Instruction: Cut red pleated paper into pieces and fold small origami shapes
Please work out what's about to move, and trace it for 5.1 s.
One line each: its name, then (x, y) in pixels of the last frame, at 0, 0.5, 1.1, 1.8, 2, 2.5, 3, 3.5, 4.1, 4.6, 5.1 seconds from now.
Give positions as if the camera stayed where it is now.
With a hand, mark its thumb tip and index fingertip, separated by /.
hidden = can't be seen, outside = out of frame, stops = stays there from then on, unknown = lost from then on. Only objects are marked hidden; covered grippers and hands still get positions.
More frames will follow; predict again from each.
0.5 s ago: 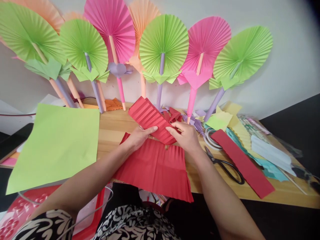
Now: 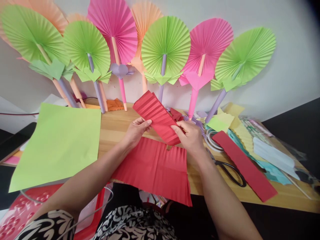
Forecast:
red pleated paper sheet: (157, 118) (151, 109) (155, 109) (156, 111) (156, 112) (156, 111) (156, 112) (161, 111) (169, 106) (168, 109) (166, 112)
notched red pleated paper: (153, 170) (153, 170) (153, 170) (153, 170) (153, 170) (153, 170) (153, 170) (153, 170) (153, 170) (145, 167) (137, 166)
left hand: (153, 121)/(150, 123) (141, 110)/(135, 116) (133, 106)/(127, 113) (132, 109)/(128, 113) (130, 109)/(126, 113) (125, 103)/(125, 111) (127, 102)/(127, 109) (134, 107)/(133, 107) (135, 110)/(135, 115) (144, 148)/(145, 140) unknown

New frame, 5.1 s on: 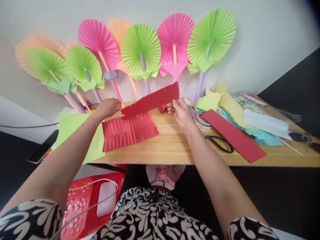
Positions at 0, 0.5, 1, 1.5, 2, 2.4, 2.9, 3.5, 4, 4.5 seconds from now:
red pleated paper sheet: (153, 101) (149, 113) (154, 125) (160, 147) (160, 160) (159, 165) (163, 169) (164, 160) (167, 153) (165, 142)
notched red pleated paper: (131, 137) (125, 130) stops
right hand: (171, 97)/(174, 104) (165, 104)/(167, 108) (159, 113)/(162, 101) (173, 144)/(171, 131) (176, 138)/(174, 129) (169, 140)/(168, 130) (183, 138)/(187, 151) (190, 136)/(186, 134) (188, 133)/(186, 132) unknown

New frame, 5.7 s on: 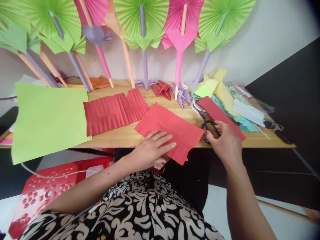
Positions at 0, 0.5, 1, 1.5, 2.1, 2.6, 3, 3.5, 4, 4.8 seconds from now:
red pleated paper sheet: (169, 132) (159, 131) (155, 133) (154, 134) (153, 134) (153, 134) (154, 134) (154, 135) stops
black scissors: (209, 124) (224, 176) (196, 177) (193, 172) (193, 170) (192, 171) (194, 170) (194, 170) (193, 167) (194, 167)
left hand: (168, 162)/(175, 145) (170, 152)/(177, 143) (169, 153)/(183, 147) (167, 154)/(182, 150) (168, 154)/(182, 150) (167, 153)/(180, 147) (166, 153)/(180, 148) (165, 155)/(180, 151) (167, 156)/(180, 153) (165, 153)/(178, 147)
right hand: (206, 131)/(212, 122) (222, 178)/(207, 157) (191, 175)/(187, 163) (188, 168)/(182, 161) (188, 165)/(182, 162) (188, 166)/(180, 163) (189, 166)/(181, 163) (190, 167)/(183, 168) (188, 161)/(183, 171) (189, 160)/(187, 175)

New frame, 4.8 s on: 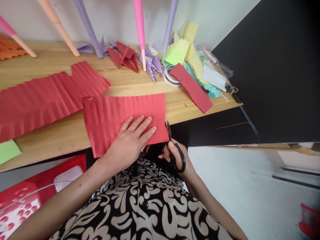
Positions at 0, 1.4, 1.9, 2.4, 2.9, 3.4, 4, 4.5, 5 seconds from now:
red pleated paper sheet: (126, 123) (128, 130) (129, 131) (130, 132) (130, 131) (127, 132) (127, 131) (137, 140) (137, 166)
black scissors: (173, 145) (172, 143) (173, 144) (173, 142) (173, 140) (169, 137) (168, 137) (195, 160) (200, 156)
left hand: (142, 139)/(155, 129) (142, 145)/(157, 136) (144, 147)/(157, 137) (146, 150)/(157, 138) (146, 149)/(157, 136) (152, 155)/(156, 136) (133, 139)/(135, 122) (171, 111)/(159, 113) (182, 111)/(153, 119)
right hand: (168, 140)/(168, 154) (167, 137)/(168, 153) (170, 137)/(168, 151) (166, 137)/(166, 146) (164, 136)/(166, 145) (160, 130)/(165, 144) (160, 132)/(164, 147) (188, 162)/(177, 161) (192, 163)/(168, 143)

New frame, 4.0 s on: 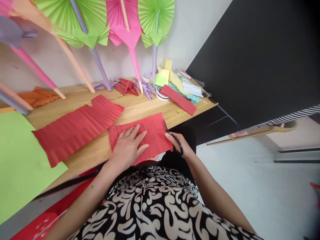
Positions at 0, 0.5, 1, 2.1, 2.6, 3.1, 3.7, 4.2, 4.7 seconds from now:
red pleated paper sheet: (141, 139) (155, 138) (160, 149) (154, 137) (153, 137) (150, 135) (147, 133) stops
black scissors: (171, 136) (187, 139) (188, 136) (178, 128) (176, 128) (174, 126) (170, 122) stops
left hand: (147, 143)/(145, 131) (171, 116)/(164, 120) (177, 115)/(163, 122) (167, 108)/(156, 116) (165, 109)/(149, 116) unknown
right hand: (165, 133)/(171, 144) (186, 140)/(182, 148) (188, 139)/(173, 137) (176, 130)/(163, 125) (173, 129)/(166, 132) (170, 127)/(163, 129) (165, 121)/(160, 126) (165, 116)/(158, 123) (165, 117)/(159, 123)

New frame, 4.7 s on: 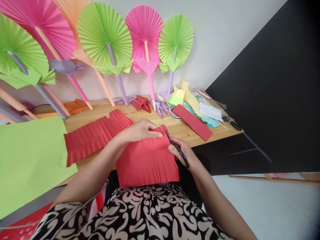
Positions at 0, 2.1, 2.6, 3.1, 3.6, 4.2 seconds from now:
red pleated paper sheet: (147, 157) hidden (142, 142) (142, 147) stops
black scissors: (174, 145) (185, 135) stops
right hand: (166, 144)/(162, 146) (182, 134)/(182, 128) (153, 153)/(150, 144) (144, 143)/(141, 132) (156, 134)/(155, 125) (156, 161)/(153, 144)

